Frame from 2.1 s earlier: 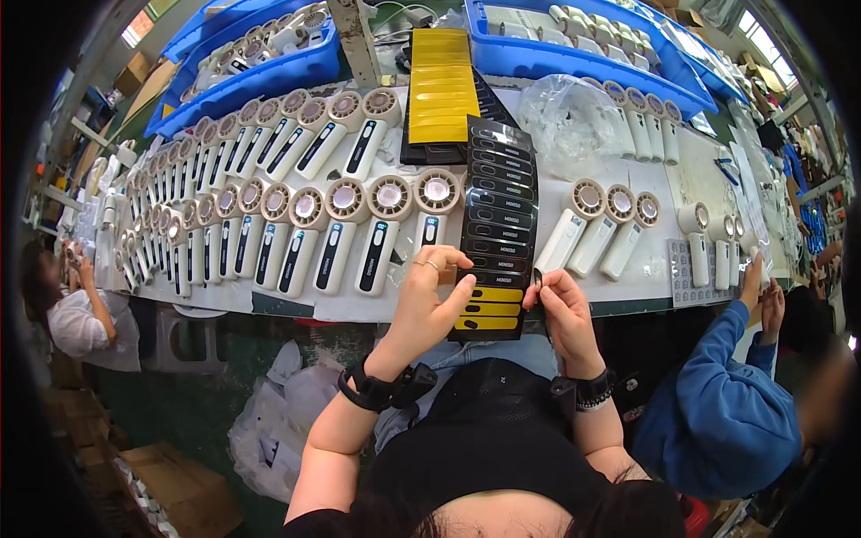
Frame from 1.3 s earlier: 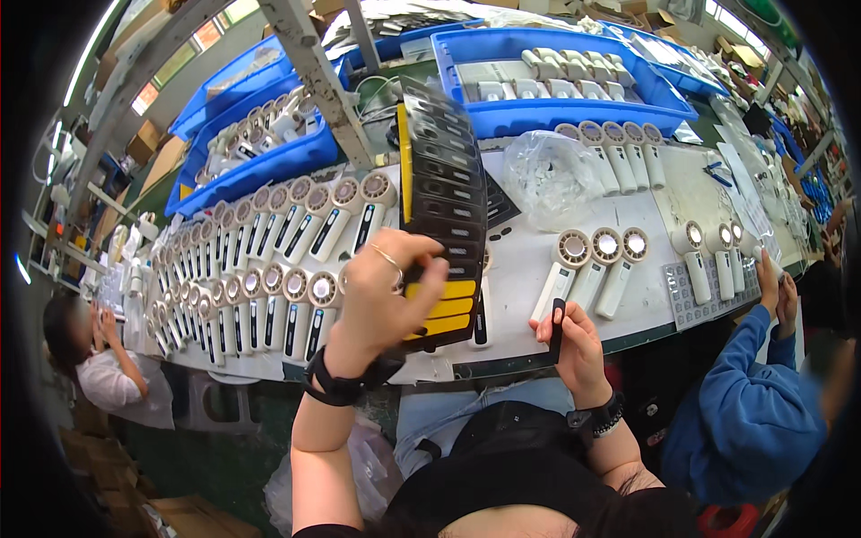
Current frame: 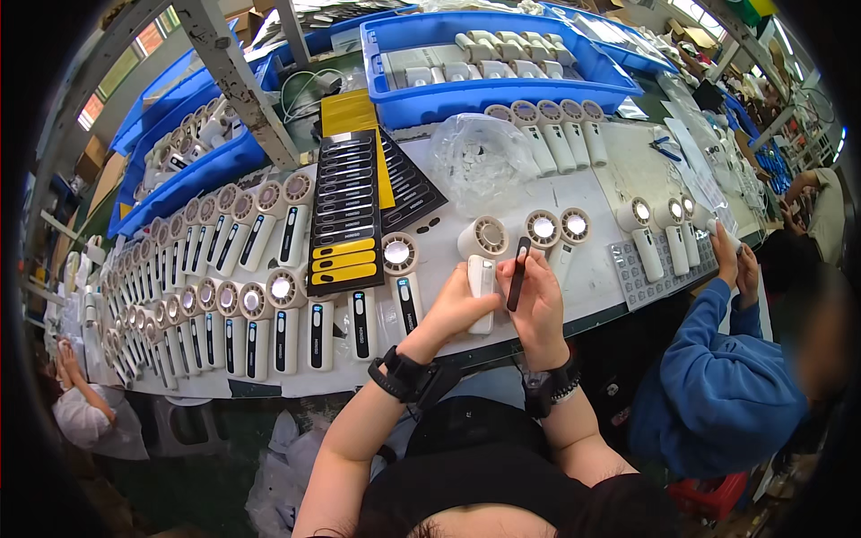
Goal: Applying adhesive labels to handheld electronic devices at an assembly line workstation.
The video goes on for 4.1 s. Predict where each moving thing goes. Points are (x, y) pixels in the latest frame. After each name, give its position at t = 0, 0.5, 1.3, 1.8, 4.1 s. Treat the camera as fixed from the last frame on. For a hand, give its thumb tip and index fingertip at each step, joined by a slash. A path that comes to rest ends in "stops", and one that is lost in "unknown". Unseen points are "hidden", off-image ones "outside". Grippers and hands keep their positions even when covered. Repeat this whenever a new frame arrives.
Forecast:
black adhesive label: (518, 274) (515, 301) (479, 321) (428, 341) (388, 341)
white handheld fan: (482, 270) (409, 321) (381, 322) (382, 307) (367, 315)
left hand: (493, 295)/(483, 266) (436, 372)/(430, 305) (416, 378)/(400, 309) (426, 334)/(397, 294) (345, 322)/(376, 296)
right hand: (533, 259)/(524, 257) (531, 285)/(519, 286) (485, 325)/(477, 308) (437, 350)/(433, 334) unknown

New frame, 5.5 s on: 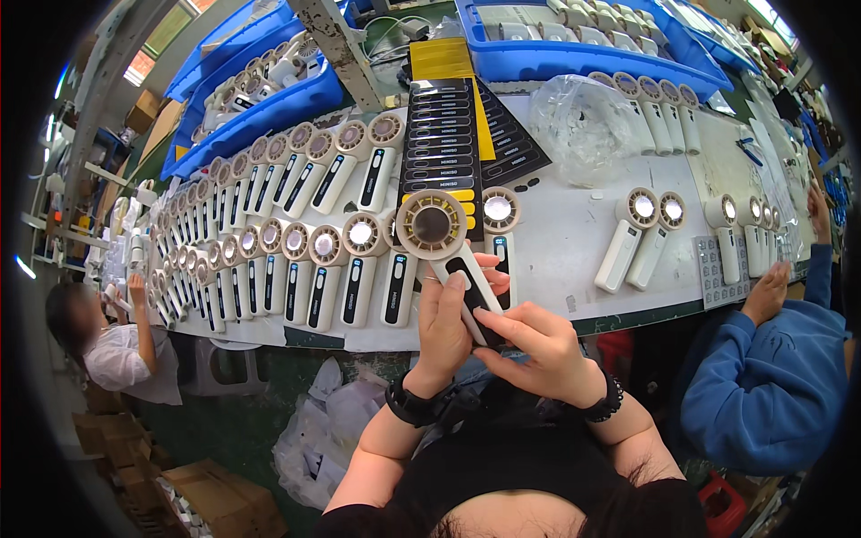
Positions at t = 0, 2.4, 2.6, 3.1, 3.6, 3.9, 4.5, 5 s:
left hand: (455, 273)/(467, 242) (469, 276)/(481, 244) (469, 275)/(483, 246) (461, 267)/(483, 250) (464, 271)/(483, 251) (463, 271)/(482, 253) (468, 282)/(482, 254) (473, 281)/(487, 253)
right hand: (487, 346)/(483, 316) (480, 347)/(477, 332) (480, 349)/(477, 334) (474, 352)/(471, 339) (475, 352)/(472, 338) (475, 352)/(473, 339) (474, 355)/(474, 346) (482, 354)/(480, 345)

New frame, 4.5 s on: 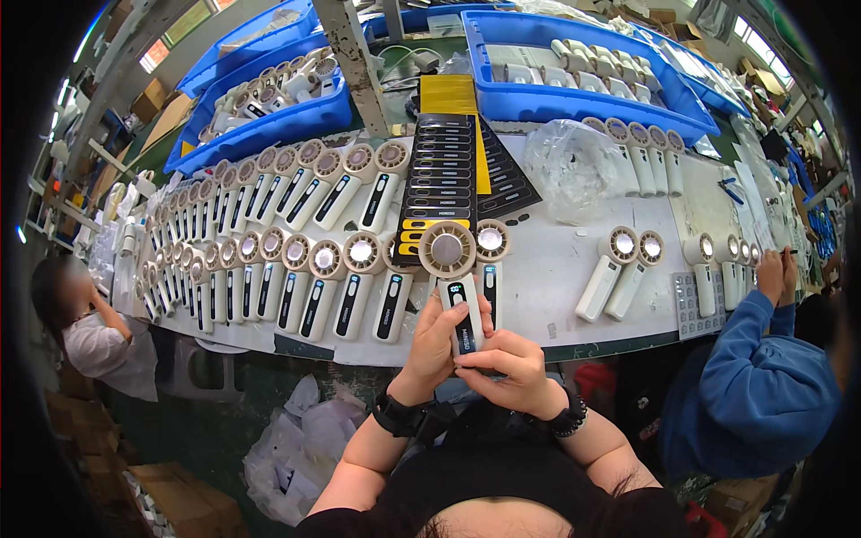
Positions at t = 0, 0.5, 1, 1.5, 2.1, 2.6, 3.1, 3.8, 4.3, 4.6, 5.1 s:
black adhesive label: (461, 317) (468, 318) (477, 313) (473, 306) (464, 319) (484, 291) (483, 297) (481, 300) (485, 305) (511, 306) (557, 303)
white handheld fan: (456, 291) (461, 291) (471, 285) (469, 287) (460, 293) (476, 251) (475, 260) (475, 262) (482, 267) (509, 274) (551, 286)
left hand: (461, 303)/(475, 279) (465, 302)/(479, 278) (480, 297)/(487, 279) (476, 294)/(482, 280) (459, 304)/(471, 282) (470, 280)/(492, 245) (481, 313)/(491, 245) (476, 329)/(492, 243) (467, 316)/(500, 253) (519, 303)/(517, 263) (506, 308)/(507, 259)
right hand: (462, 371)/(464, 361) (469, 371)/(469, 361) (480, 359)/(492, 349) (473, 356)/(485, 348) (465, 370)/(476, 357) (482, 347)/(504, 333) (483, 356)/(499, 349) (502, 339)/(515, 304) (483, 355)/(513, 268) (503, 349)/(512, 281) (543, 319)/(544, 300)

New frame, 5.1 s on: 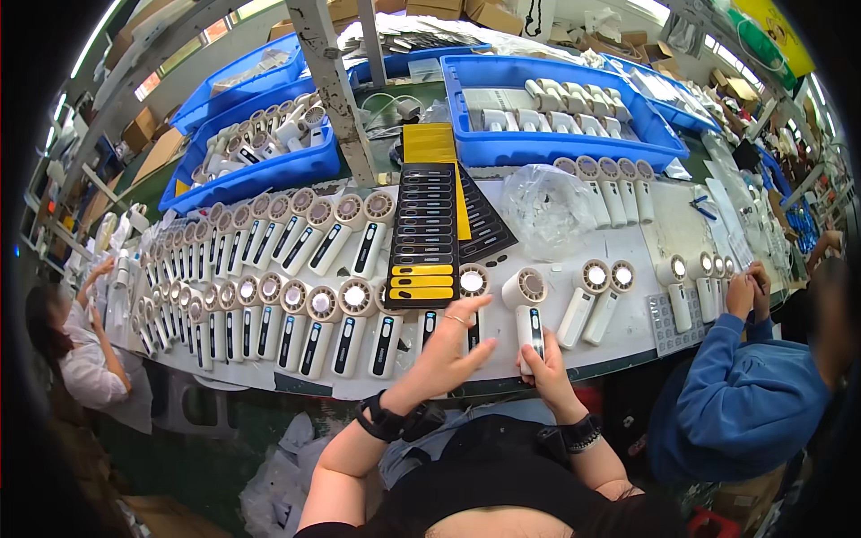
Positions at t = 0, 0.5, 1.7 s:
black adhesive label: (537, 335) (508, 324) (508, 324)
white handheld fan: (530, 320) (506, 305) (506, 305)
left hand: (488, 343)/(488, 300) (396, 284)/(378, 248) (410, 398)/(408, 348)
right hand: (525, 351)/(525, 333) (507, 357)/(524, 313) (556, 394)/(583, 356)

